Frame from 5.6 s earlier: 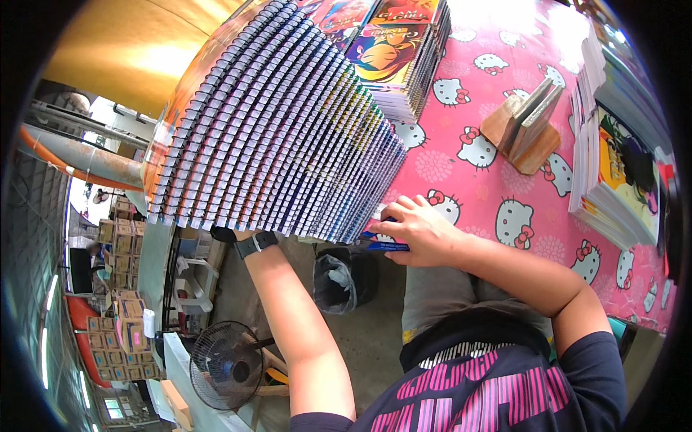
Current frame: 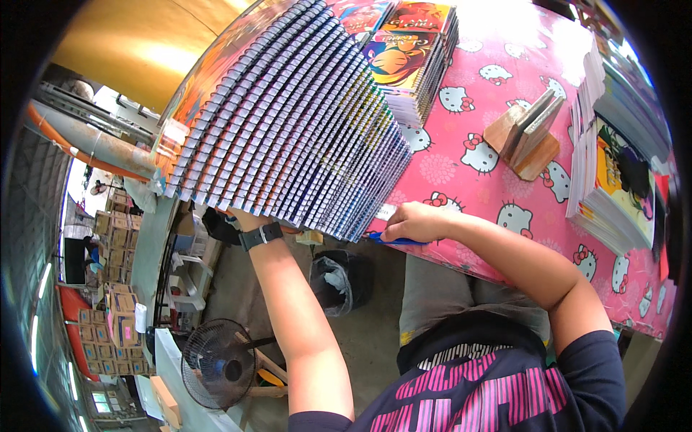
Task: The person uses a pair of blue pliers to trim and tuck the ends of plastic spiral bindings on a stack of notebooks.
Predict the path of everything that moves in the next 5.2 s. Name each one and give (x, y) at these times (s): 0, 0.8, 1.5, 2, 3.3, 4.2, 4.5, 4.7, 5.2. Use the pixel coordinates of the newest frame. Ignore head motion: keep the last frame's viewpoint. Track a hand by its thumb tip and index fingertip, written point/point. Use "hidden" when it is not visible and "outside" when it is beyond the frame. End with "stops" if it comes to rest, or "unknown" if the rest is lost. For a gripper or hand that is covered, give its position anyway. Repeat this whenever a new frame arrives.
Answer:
blue-handled pliers: (387, 238) (389, 243) (393, 242) (517, 206) (602, 181) (614, 149) (615, 161) stops
tall stack of spiral-bound notebooks: (287, 130) (287, 130) (287, 130) (287, 130) (287, 130) (287, 130) (280, 137) (301, 125) (307, 144)
left hand: (229, 167)/(237, 144) (229, 158)/(231, 143) (213, 167)/(226, 143) (395, 281)/(383, 274) unknown
right hand: (385, 236)/(393, 239) (398, 260)/(388, 230) (384, 236)/(396, 244) (519, 225)/(529, 197) (603, 198)/(610, 172) (610, 166)/(617, 146) (490, 226)/(486, 209) (486, 249)/(480, 236) (450, 280)/(443, 252)

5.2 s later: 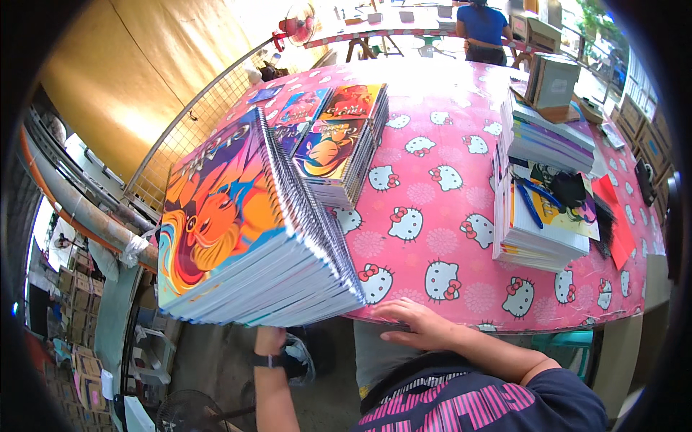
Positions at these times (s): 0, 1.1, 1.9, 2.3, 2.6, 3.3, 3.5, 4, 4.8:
blue-handled pliers: (532, 197) (532, 197) (532, 197) (532, 197) (532, 197) (532, 197) (532, 197) (532, 197) (545, 178)
tall stack of spiral-bound notebooks: (254, 232) (280, 213) (312, 226) (300, 212) (298, 204) (293, 211) (307, 217) (308, 197) (331, 223)
left hand: (267, 302)/(275, 292) (303, 314)/(289, 296) (329, 332)/(310, 311) (293, 303)/(286, 294) (279, 275)/(275, 264) (291, 294)/(288, 284) (307, 295)/(303, 286) (296, 275)/(294, 267) (351, 360)/(336, 352)
right hand: (386, 336)/(376, 314) (378, 321)/(390, 276) (407, 293)/(400, 269) (407, 262)/(409, 238) (392, 302)/(393, 298) (405, 279)/(415, 257) (403, 274)/(405, 240) (403, 258)/(403, 230) (556, 174)/(552, 164)

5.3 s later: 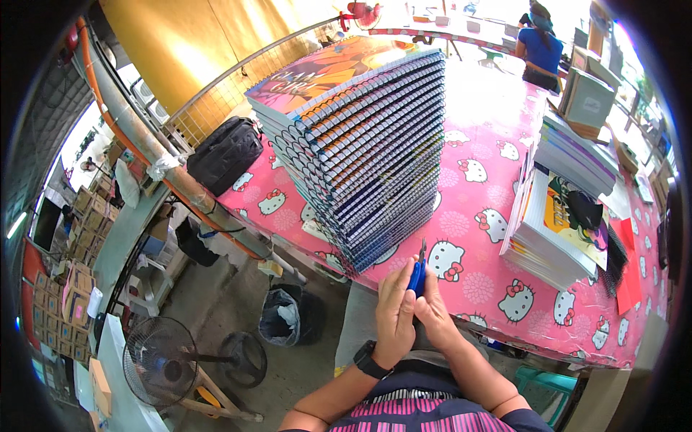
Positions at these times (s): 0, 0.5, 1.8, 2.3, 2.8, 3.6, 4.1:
blue-handled pliers: (417, 274) (397, 255) (374, 261) (381, 263) (387, 266) (381, 269) (377, 270)
left hand: (414, 292)/(414, 264) (353, 254)/(334, 245) (322, 252)/(330, 247) (310, 253)/(333, 251) (307, 251)/(332, 248) (297, 248)/(328, 254) (301, 231)/(319, 221)
right hand: (410, 298)/(416, 259) (395, 274)/(400, 243) (381, 277)/(391, 253) (387, 278)/(398, 247) (391, 281)/(403, 257) (387, 284)/(396, 262) (384, 281)/(391, 267)

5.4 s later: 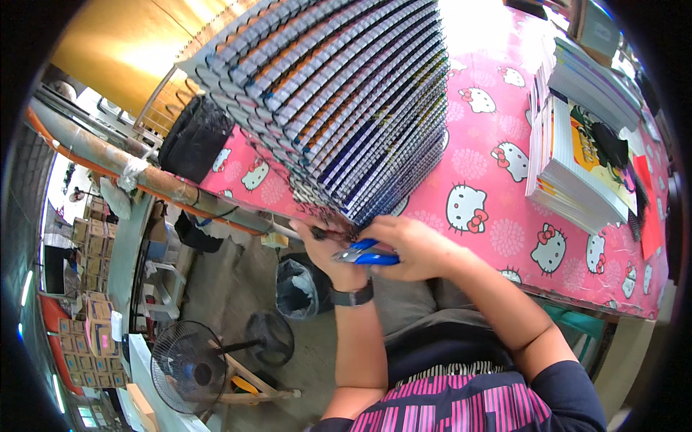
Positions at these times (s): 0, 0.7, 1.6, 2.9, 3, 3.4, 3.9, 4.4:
blue-handled pliers: (363, 254) (470, 213) (477, 214) (402, 225) (408, 225) (410, 229) (406, 231) (401, 234)
left hand: (290, 223)/(316, 225) (422, 233)/(415, 219) (257, 278)/(256, 273) (367, 231)/(352, 216) (364, 231)/(350, 217) (361, 233)/(348, 219) stops
right hand: (381, 267)/(368, 238) (461, 236)/(451, 209) (463, 234)/(460, 207) (413, 244)/(407, 207) (413, 244)/(408, 206) (418, 247)/(413, 214) (413, 251)/(410, 217) (412, 252)/(410, 223)

